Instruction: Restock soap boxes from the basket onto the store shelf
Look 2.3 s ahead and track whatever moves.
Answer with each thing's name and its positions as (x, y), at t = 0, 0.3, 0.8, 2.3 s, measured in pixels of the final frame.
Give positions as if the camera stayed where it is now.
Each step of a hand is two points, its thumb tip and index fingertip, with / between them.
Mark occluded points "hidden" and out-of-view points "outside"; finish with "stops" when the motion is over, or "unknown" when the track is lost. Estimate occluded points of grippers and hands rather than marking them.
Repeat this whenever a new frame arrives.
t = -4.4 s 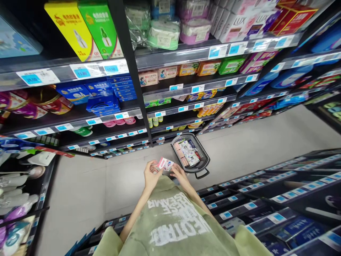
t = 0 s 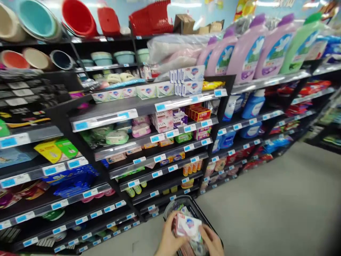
white and pink Safeguard soap box: (188, 227) (210, 227) (225, 242) (209, 216)
left hand: (191, 243)/(182, 214) (212, 237)/(200, 210) outside/(212, 220) (198, 212)/(211, 214)

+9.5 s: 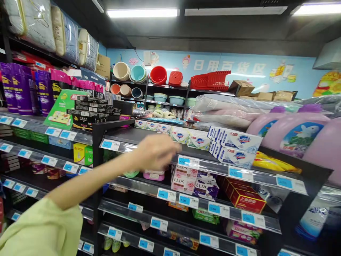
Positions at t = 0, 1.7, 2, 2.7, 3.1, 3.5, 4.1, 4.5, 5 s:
left hand: (168, 146)/(173, 142) outside outside outside outside outside outside outside unknown

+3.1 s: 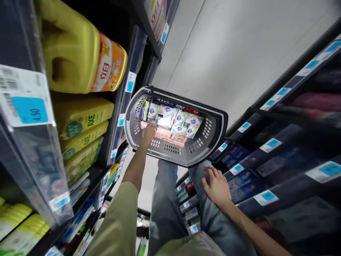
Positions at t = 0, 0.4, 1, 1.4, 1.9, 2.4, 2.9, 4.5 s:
peach-pink soap pack: (149, 128) (148, 127) (149, 128) (148, 127) (164, 152) (216, 229) hidden hidden
left hand: (154, 129)/(156, 128) (155, 128)/(158, 128) (154, 129)/(157, 128) (150, 136)/(151, 135) unknown
right hand: (205, 176)/(204, 170) (207, 174)/(205, 170) (206, 175)/(204, 171) (204, 178)/(202, 174) (200, 192)/(199, 183) unknown

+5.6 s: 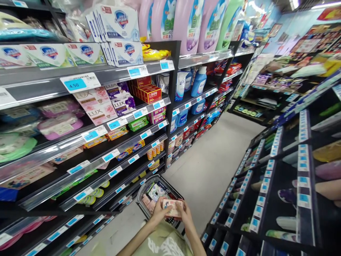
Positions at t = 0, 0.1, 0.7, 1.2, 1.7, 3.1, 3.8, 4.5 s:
peach-pink soap pack: (173, 208) (173, 207) (172, 207) (174, 205) (175, 206) (177, 206) (179, 201) (180, 200)
left hand: (173, 205)/(167, 200) (173, 206)/(167, 200) (172, 206)/(166, 199) (171, 199)/(169, 195) (175, 206)/(169, 197) (167, 193)/(170, 196) (169, 188)/(176, 193) (183, 202)/(174, 184)
right hand: (177, 201)/(177, 200) (177, 201)/(177, 200) (174, 203)/(177, 200) (183, 197)/(180, 197) (178, 202)/(181, 199) (189, 197)/(180, 201) (192, 193)/(181, 194) (194, 195)/(182, 193)

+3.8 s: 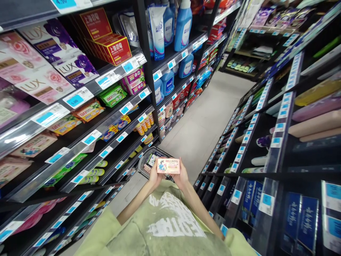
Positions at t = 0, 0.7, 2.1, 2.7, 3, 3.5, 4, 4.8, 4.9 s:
peach-pink soap pack: (168, 166) (170, 164) (155, 166) (157, 166) (157, 166) (157, 167) (166, 168) stops
left hand: (157, 157)/(165, 159) (171, 166)/(162, 152) (138, 164)/(162, 156) (143, 166)/(162, 155) (143, 167)/(161, 155) (149, 171)/(160, 155) (169, 180)/(168, 157) (174, 180)/(168, 157) (173, 177)/(166, 156)
right hand: (180, 157)/(170, 159) (182, 158)/(171, 159) (160, 172)/(165, 159) (161, 172)/(168, 158) (161, 172)/(168, 158) (162, 175)/(166, 155) (166, 168)/(170, 154) (171, 162)/(170, 155) (170, 161)/(168, 155)

